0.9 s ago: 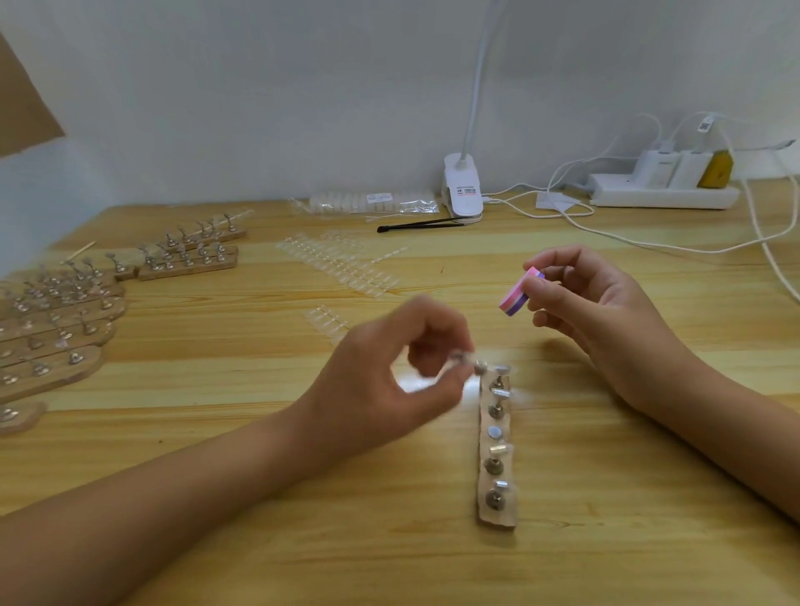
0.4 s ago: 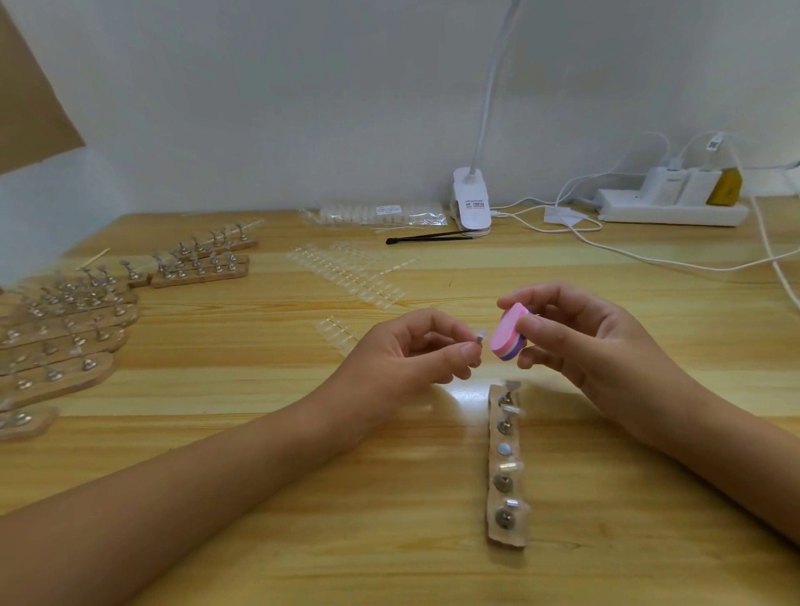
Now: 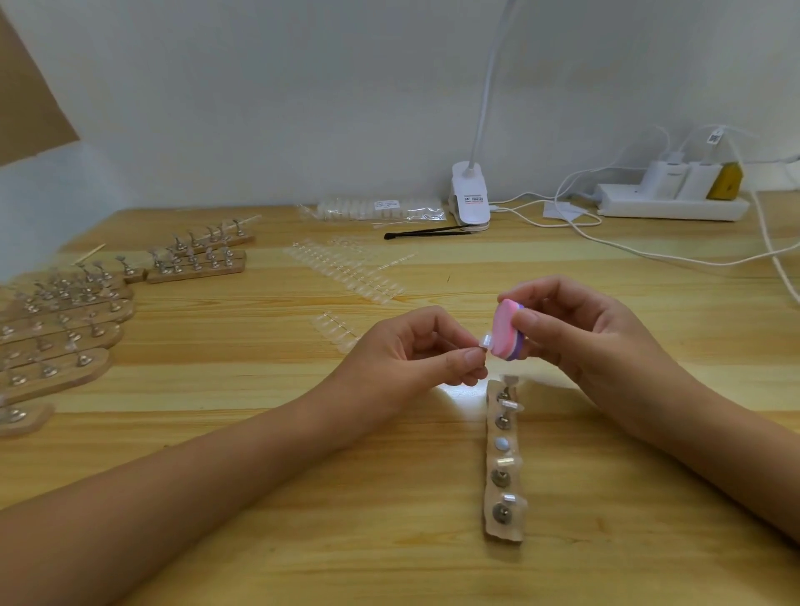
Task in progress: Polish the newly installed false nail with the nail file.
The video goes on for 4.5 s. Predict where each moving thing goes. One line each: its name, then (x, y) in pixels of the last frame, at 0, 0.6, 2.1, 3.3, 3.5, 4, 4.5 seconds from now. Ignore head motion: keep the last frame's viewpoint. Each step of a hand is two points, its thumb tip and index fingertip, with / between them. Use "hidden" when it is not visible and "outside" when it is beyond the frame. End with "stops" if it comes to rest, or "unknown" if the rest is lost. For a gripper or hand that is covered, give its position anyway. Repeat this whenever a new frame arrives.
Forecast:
pink and purple nail file block: (506, 330) (509, 352) (514, 355) (515, 355) (513, 361) (513, 348) (517, 360)
clear false nail on a small metal stand: (484, 345) (491, 356) (496, 368) (492, 361) (488, 351) (499, 370) (489, 355)
left hand: (480, 357)/(478, 355) (487, 369)/(484, 366) (497, 385)/(479, 381) (493, 375)/(493, 368) (488, 364)/(484, 352) (491, 380)/(486, 371) (489, 370)/(483, 360)
right hand: (517, 317)/(499, 303) (508, 334)/(504, 327) (515, 336)/(504, 332) (507, 336)/(500, 331) (512, 336)/(499, 337) (518, 327)/(509, 327) (516, 334)/(508, 336)

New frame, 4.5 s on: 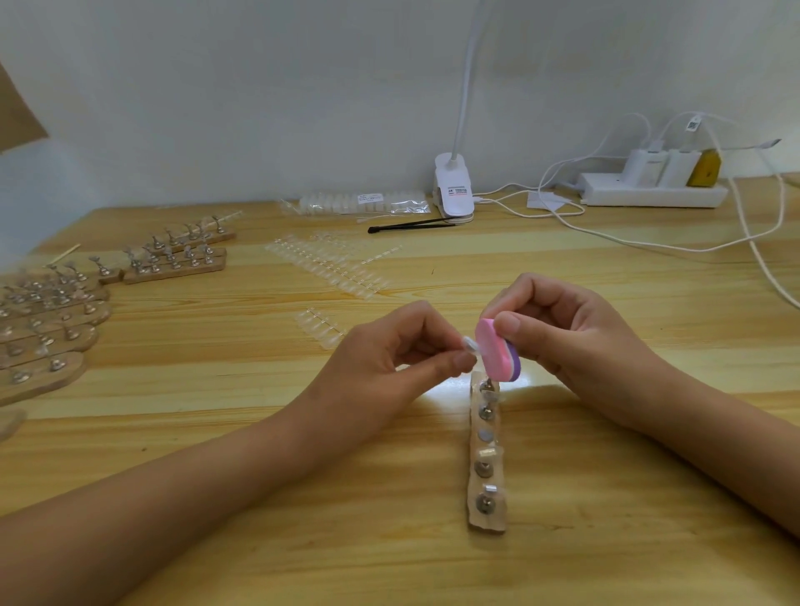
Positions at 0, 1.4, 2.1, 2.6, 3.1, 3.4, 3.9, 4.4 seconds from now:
pink and purple nail file block: (498, 350) (497, 333) (508, 332) (508, 361) (512, 338) (511, 337) (496, 344) (530, 326)
clear false nail on a small metal stand: (470, 346) (475, 352) (479, 355) (477, 357) (475, 350) (474, 348) (466, 339) (490, 403)
left hand: (470, 361)/(465, 352) (469, 361)/(465, 361) (478, 363)/(474, 360) (474, 363)/(470, 358) (476, 359)/(470, 354) (474, 357)/(468, 353) (466, 353)/(462, 347) (486, 409)/(483, 405)
right hand: (496, 324)/(488, 327) (497, 309)/(477, 303) (500, 310)/(490, 307) (476, 339)/(475, 336) (491, 311)/(485, 315) (491, 312)/(487, 312) (483, 320)/(473, 316) (502, 331)/(494, 324)

